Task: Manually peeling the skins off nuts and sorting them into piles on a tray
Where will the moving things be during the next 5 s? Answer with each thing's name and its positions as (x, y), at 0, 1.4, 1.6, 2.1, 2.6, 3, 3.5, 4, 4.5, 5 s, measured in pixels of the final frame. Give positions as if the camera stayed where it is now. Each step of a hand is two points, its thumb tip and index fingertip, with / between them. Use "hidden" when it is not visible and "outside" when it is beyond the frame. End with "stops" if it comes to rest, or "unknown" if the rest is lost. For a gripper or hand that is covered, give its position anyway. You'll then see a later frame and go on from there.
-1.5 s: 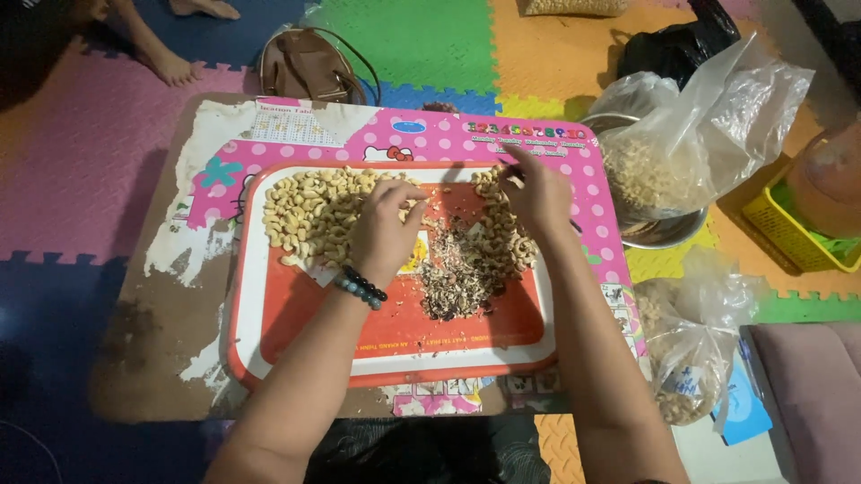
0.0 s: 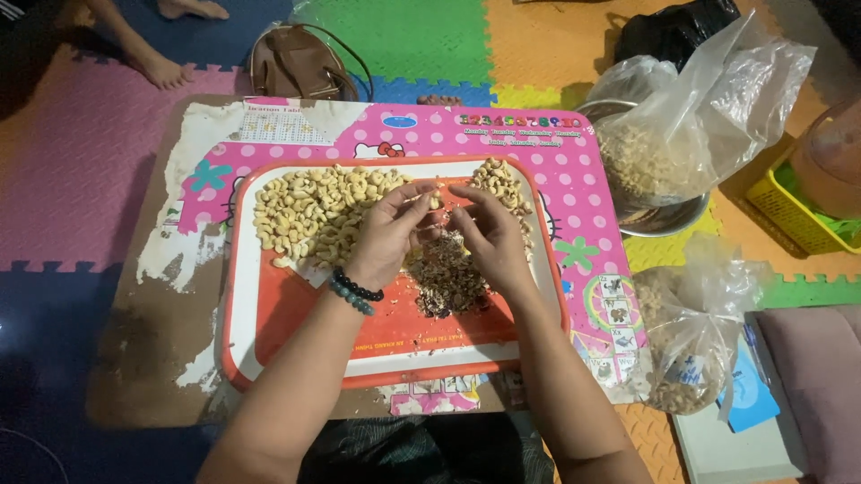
left hand: (428, 195)/(433, 186) (434, 203)/(437, 196) (431, 200)/(434, 194) (430, 200)/(431, 194) (428, 199)/(429, 195) (430, 198)/(434, 194) (431, 197)/(435, 195) (420, 189)/(424, 181) (422, 189)/(425, 204) (431, 195)/(424, 200)
right hand: (456, 212)/(453, 188) (458, 209)/(448, 190) (449, 214)/(444, 190) (444, 214)/(440, 195) (445, 214)/(441, 195) (449, 211)/(442, 197) (446, 216)/(442, 199) (471, 202)/(465, 181) (474, 200)/(470, 179) (449, 218)/(445, 195)

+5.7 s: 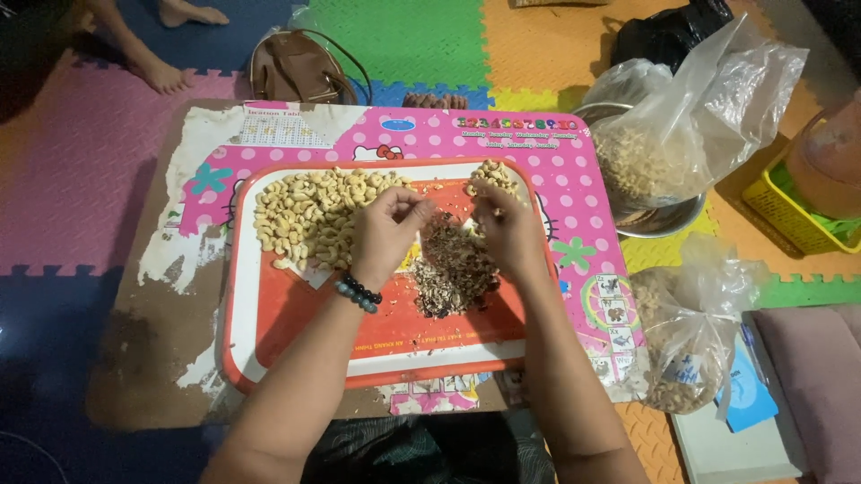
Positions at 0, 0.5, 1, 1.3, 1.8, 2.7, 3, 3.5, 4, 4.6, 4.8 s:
cashew nut: hidden hidden (468, 178) (453, 213) (443, 209) stops
left hand: (433, 197)/(423, 203) (419, 209)/(415, 198) (428, 213)/(434, 203) (427, 214)/(432, 208) (437, 208)/(444, 197) (434, 201)/(440, 199) (435, 207)/(440, 192) (434, 202)/(438, 203) (441, 209)/(437, 197) stops
right hand: (484, 206)/(476, 189) (500, 180)/(494, 146) (469, 187)/(475, 142) (456, 222)/(466, 182) (478, 204)/(473, 176) (460, 213)/(458, 196) (458, 215)/(456, 196) (452, 222)/(447, 203) (451, 218)/(448, 205) (465, 208)/(463, 191) (452, 219)/(452, 198)

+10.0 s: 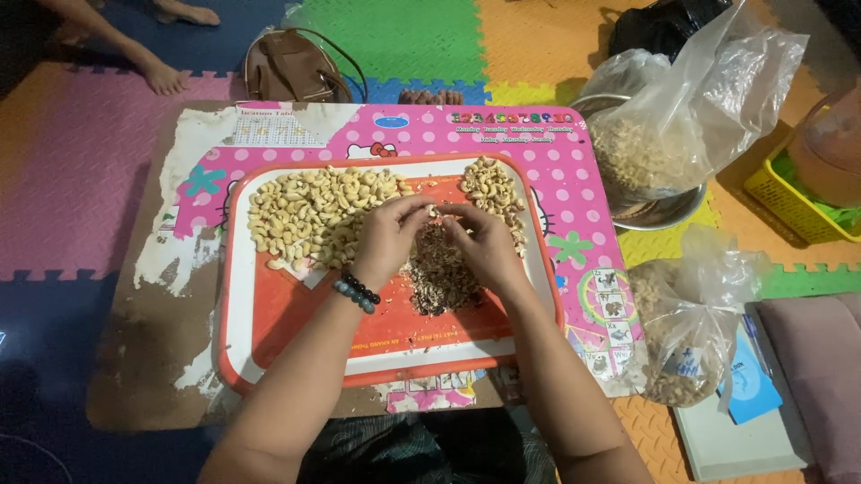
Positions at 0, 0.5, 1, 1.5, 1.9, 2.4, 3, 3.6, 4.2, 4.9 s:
cashew nut: hidden hidden hidden hidden hidden hidden (451, 215) (435, 203) stops
left hand: (428, 213)/(435, 203) (416, 205)/(419, 196) (424, 204)/(427, 202) (392, 199)/(391, 181) (411, 222)/(421, 207) (419, 220)/(418, 213) (442, 220)/(445, 210) (423, 201)/(428, 190) (435, 214)/(434, 198) (438, 212)/(435, 200)
right hand: (445, 224)/(439, 210) (445, 218)/(443, 203) (451, 218)/(444, 207) (496, 221)/(497, 190) (472, 241)/(472, 213) (474, 232)/(479, 198) (449, 218)/(465, 174) (446, 218)/(442, 196) (443, 219)/(441, 195) (443, 223)/(443, 208)

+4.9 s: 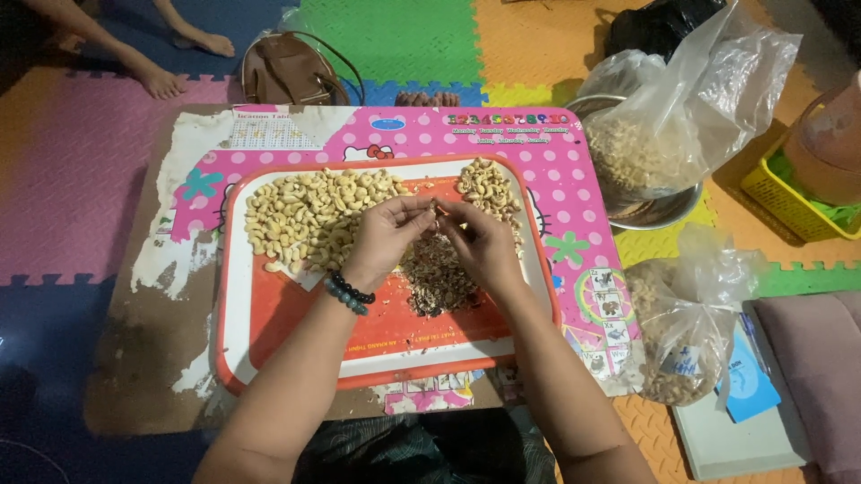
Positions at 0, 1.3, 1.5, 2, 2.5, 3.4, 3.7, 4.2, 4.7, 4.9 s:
left hand: (436, 212)/(433, 200) (433, 210)/(432, 198) (435, 209)/(432, 198) (435, 211)/(430, 204) (426, 204)/(429, 208) (431, 210)/(425, 217) (390, 196)/(386, 189) (437, 235)/(443, 224) (430, 233)/(437, 220) (429, 237)/(439, 223)
right hand: (441, 223)/(440, 207) (441, 221)/(439, 193) (440, 221)/(439, 193) (441, 221)/(440, 201) (449, 214)/(442, 207) (449, 219)/(437, 204) (506, 195)/(506, 159) (484, 213)/(486, 182) (480, 218)/(485, 193) (486, 213)/(493, 183)

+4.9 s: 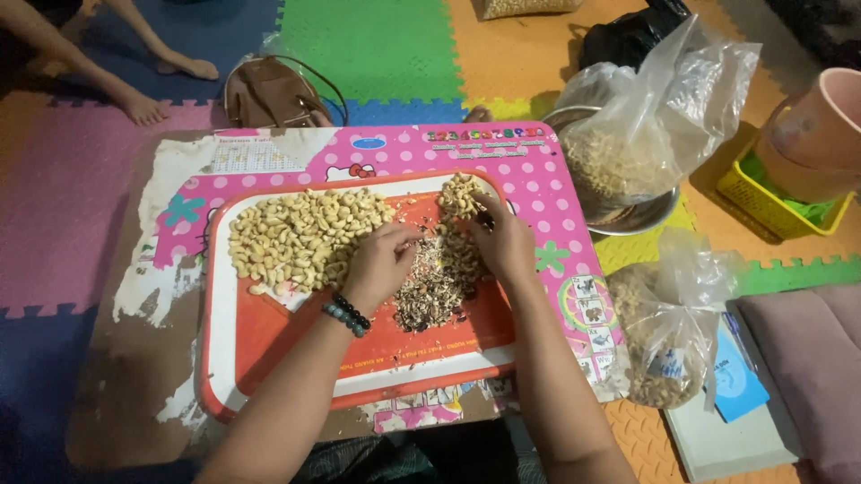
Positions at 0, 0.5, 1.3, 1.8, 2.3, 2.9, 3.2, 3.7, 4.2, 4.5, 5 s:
left hand: (414, 252)/(424, 238) (415, 252)/(424, 239) (424, 237)/(427, 218) (410, 223)/(412, 214) (408, 224)/(409, 211) (414, 226)/(412, 214) (420, 226)/(419, 220) (417, 229)/(417, 217) stops
right hand: (469, 226)/(475, 197) (451, 241)/(439, 214) (433, 229)/(442, 191) (441, 226)/(433, 203) (427, 238)/(423, 214) (427, 236)/(422, 215) (430, 232)/(425, 226) (426, 235)/(421, 212) (432, 232)/(422, 220) (431, 239)/(422, 216) (433, 238)/(427, 211)

